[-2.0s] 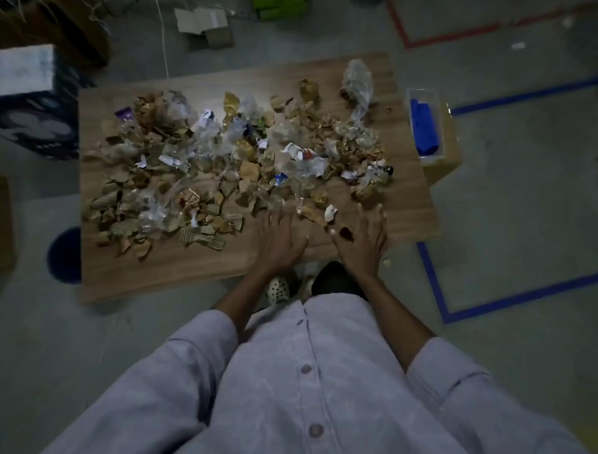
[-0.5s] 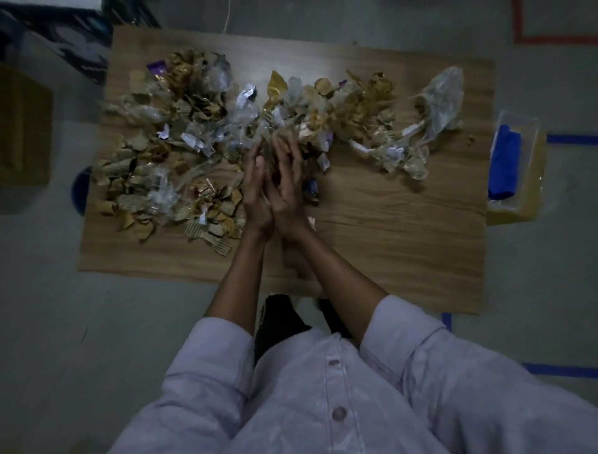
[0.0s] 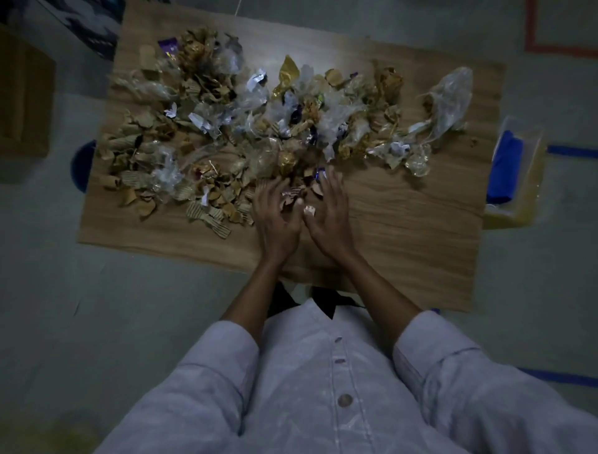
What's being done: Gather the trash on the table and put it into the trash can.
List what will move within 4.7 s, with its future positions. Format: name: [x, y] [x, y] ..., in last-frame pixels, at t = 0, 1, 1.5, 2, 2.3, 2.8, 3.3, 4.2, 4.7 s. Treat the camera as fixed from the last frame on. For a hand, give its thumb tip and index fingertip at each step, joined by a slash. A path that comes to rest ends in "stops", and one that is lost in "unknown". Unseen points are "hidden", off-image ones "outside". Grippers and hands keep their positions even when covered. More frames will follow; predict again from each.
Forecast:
pile of cardboard scraps and plastic wrappers: [276, 140] [263, 138] [234, 134] [221, 130] [214, 121] [215, 120] [203, 123] [226, 121] [227, 114]
left hand: [296, 199]/[285, 183] [286, 228]/[281, 219] [216, 208]/[207, 195] [209, 195]/[205, 174] [215, 157]/[216, 132] [109, 194]/[108, 181] [136, 210]/[113, 193] [158, 143]/[153, 124] [133, 121]/[125, 107]
right hand: [306, 205]/[325, 177] [281, 236]/[278, 218] [258, 216]/[262, 200] [204, 181]/[219, 186] [220, 142]/[241, 146] [136, 213]/[127, 182] [134, 188]/[139, 162] [167, 180]/[170, 151] [150, 152]/[144, 124]

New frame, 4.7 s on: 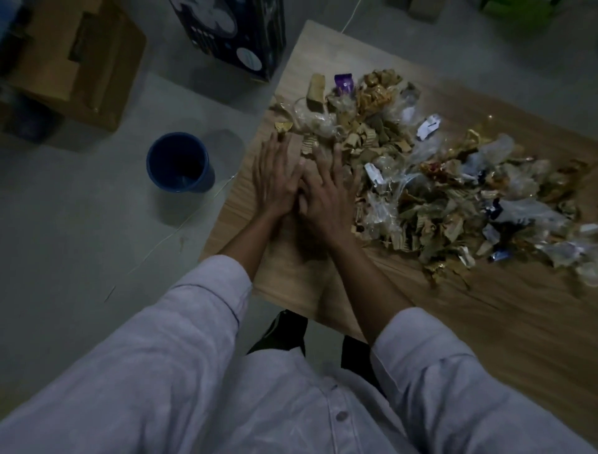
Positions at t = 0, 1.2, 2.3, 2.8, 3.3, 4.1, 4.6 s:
pile of cardboard scraps and plastic wrappers: [411, 178] [438, 180] [435, 186] [443, 187] [443, 199] [463, 197] [477, 205]
left hand: [300, 159]/[284, 137] [363, 143]/[358, 124] [356, 154]/[351, 132] [353, 149]/[346, 139] [378, 172]/[372, 163] [412, 124]/[413, 109] [450, 156]/[454, 142]
right hand: [304, 193]/[305, 162] [373, 159]/[374, 145] [367, 94]/[402, 60] [387, 118]/[394, 92] [366, 178]/[375, 161] [402, 185]/[407, 174] [444, 195]/[439, 190]

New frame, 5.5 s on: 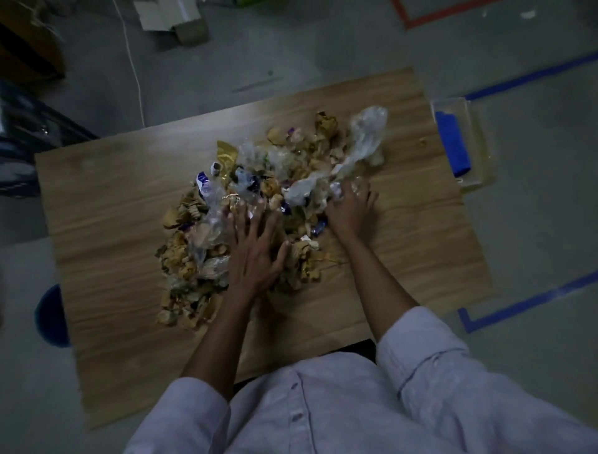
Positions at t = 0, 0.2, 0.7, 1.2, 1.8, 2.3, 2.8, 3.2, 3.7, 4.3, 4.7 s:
pile of cardboard scraps and plastic wrappers: [262, 215] [257, 216] [257, 221] [250, 222] [246, 236] [240, 240] [241, 248] [240, 250] [246, 239] [243, 249] [236, 243]
left hand: [287, 239]/[274, 209] [286, 227]/[269, 199] [302, 218]/[288, 199] [307, 220]/[283, 192] [303, 233]/[271, 207] [238, 300]/[214, 291] [257, 320]/[220, 321] [302, 307]/[250, 304] [311, 262]/[277, 240] [275, 284]/[238, 266] [259, 275]/[226, 250]
right hand: [329, 201]/[335, 189] [319, 205]/[327, 186] [320, 216]/[317, 198] [308, 150]/[329, 119] [300, 202]/[297, 186] [255, 267]/[246, 246] [329, 272]/[346, 238] [306, 279]/[318, 241] [315, 227]/[308, 213] [274, 262]/[266, 230] [267, 254]/[268, 252]

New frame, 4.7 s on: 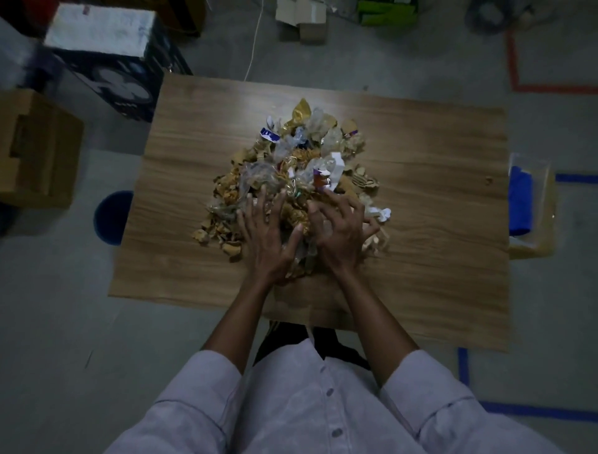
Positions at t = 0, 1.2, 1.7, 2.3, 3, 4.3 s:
pile of cardboard scraps and plastic wrappers: [292, 187] [288, 176] [288, 210] [270, 213] [283, 209] [270, 204]
left hand: [298, 223]/[280, 192] [297, 110]/[295, 104] [286, 214]/[282, 191] [237, 234]/[217, 206] [268, 263]/[257, 231] [208, 194]/[192, 182]
right hand: [313, 205]/[313, 207] [306, 117]/[307, 109] [283, 211]/[290, 189] [264, 233]/[284, 200] [275, 294]/[280, 262] [247, 223]/[248, 197]

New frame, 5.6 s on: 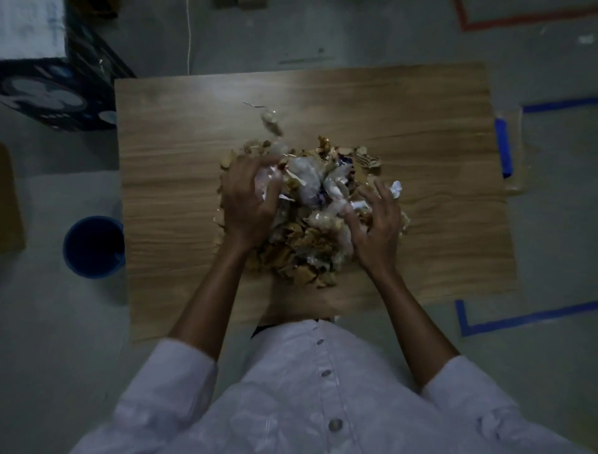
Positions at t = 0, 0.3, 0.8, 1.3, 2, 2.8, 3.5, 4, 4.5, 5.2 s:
pile of cardboard scraps and plastic wrappers: [308, 206] [308, 213] [312, 221] [316, 223] [320, 212] [338, 215] [345, 207] [368, 202] [381, 208] [403, 213]
left hand: [275, 172]/[273, 164] [319, 292]/[303, 257] [335, 302]/[325, 287] [361, 299]/[351, 278] [327, 186]/[299, 157] [338, 192]/[349, 187] [318, 188]/[316, 183] [367, 195]/[336, 187] [406, 195]/[405, 191] [428, 194]/[397, 184]
right hand: [350, 206]/[360, 191] [372, 247]/[402, 232] [366, 275]/[379, 259] [380, 274]/[378, 268] [376, 209]/[392, 194] [359, 191]/[366, 184] [366, 191]/[378, 175] [400, 175]/[394, 170] [384, 211]/[383, 193] [423, 232]/[406, 208]

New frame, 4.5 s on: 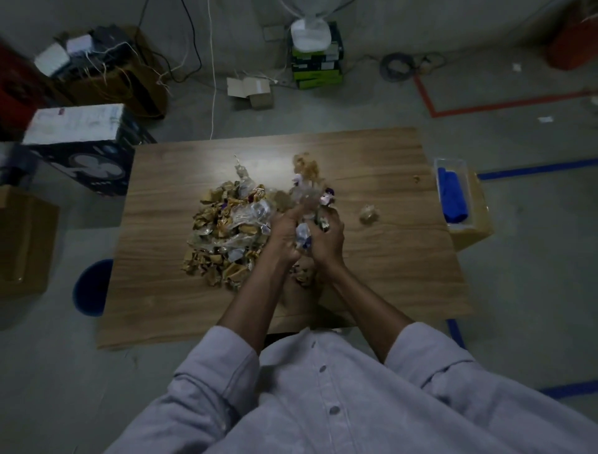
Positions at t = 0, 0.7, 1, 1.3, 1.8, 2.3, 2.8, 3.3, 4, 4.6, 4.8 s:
pile of cardboard scraps and plastic wrappers: [304, 215] [315, 215] [313, 214] [308, 219] [303, 220] [309, 218] [307, 222] [302, 223] [277, 200] [287, 205] [233, 220]
left hand: [317, 202]/[322, 202] [331, 199]/[321, 200] [312, 203]/[300, 214] [312, 213]/[293, 204] [315, 207]/[317, 202] [293, 193]/[312, 197] [271, 212]/[295, 211] [306, 183]/[312, 190] [259, 187]/[275, 193] [268, 187]/[284, 186] [214, 208]/[213, 194]
right hand: [304, 216]/[309, 207] [315, 219]/[319, 212] [307, 235]/[338, 197] [304, 254]/[340, 178] [283, 257]/[302, 182] [291, 224]/[309, 191] [316, 198]/[308, 198] [291, 209]/[280, 210] [313, 188]/[301, 192] [277, 200]/[283, 192] [230, 212]/[236, 202]

